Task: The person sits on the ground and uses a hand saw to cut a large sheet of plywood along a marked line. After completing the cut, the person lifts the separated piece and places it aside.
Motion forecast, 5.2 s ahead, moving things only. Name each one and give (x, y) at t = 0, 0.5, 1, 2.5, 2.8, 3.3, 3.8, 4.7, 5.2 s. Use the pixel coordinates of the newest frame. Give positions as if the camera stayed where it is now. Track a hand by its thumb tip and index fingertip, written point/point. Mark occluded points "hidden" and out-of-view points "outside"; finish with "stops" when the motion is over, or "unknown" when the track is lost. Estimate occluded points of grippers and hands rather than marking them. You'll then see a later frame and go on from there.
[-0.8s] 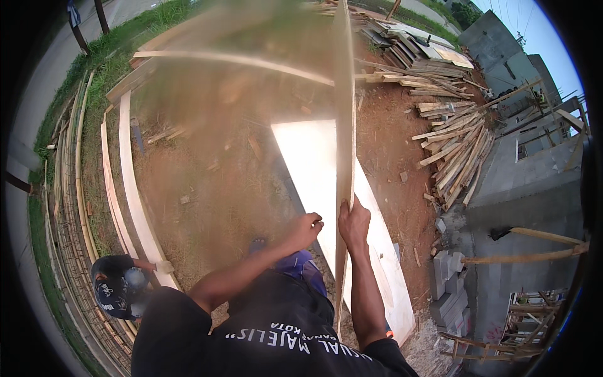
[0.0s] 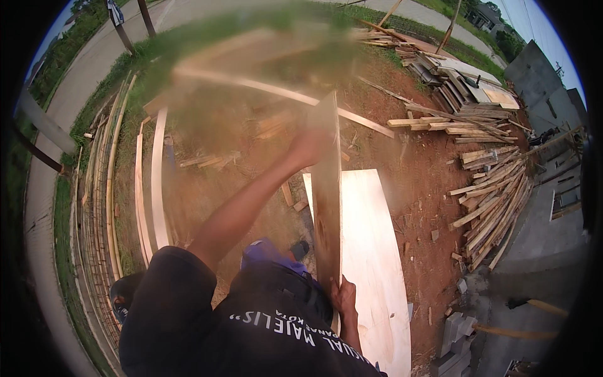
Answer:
long cut plywood panel: (327, 207) (333, 201) (322, 213) (331, 201) (338, 201) (342, 205) (349, 216) (351, 208) (352, 208)
left hand: (333, 133)/(320, 141) (349, 132)/(339, 139) (346, 158)/(335, 162) (295, 146)/(295, 143) (302, 148)/(303, 147) (299, 153)/(302, 144) (302, 180)/(300, 179) (319, 202)/(320, 203) (322, 222)/(328, 220)
right hand: (333, 279)/(334, 278) (334, 277)/(338, 274) (330, 275)/(333, 276) (341, 286)/(342, 284) (348, 290)/(350, 287) (349, 296)/(351, 293) (351, 295)/(352, 293) (352, 298)/(355, 295) (351, 300)/(354, 299)

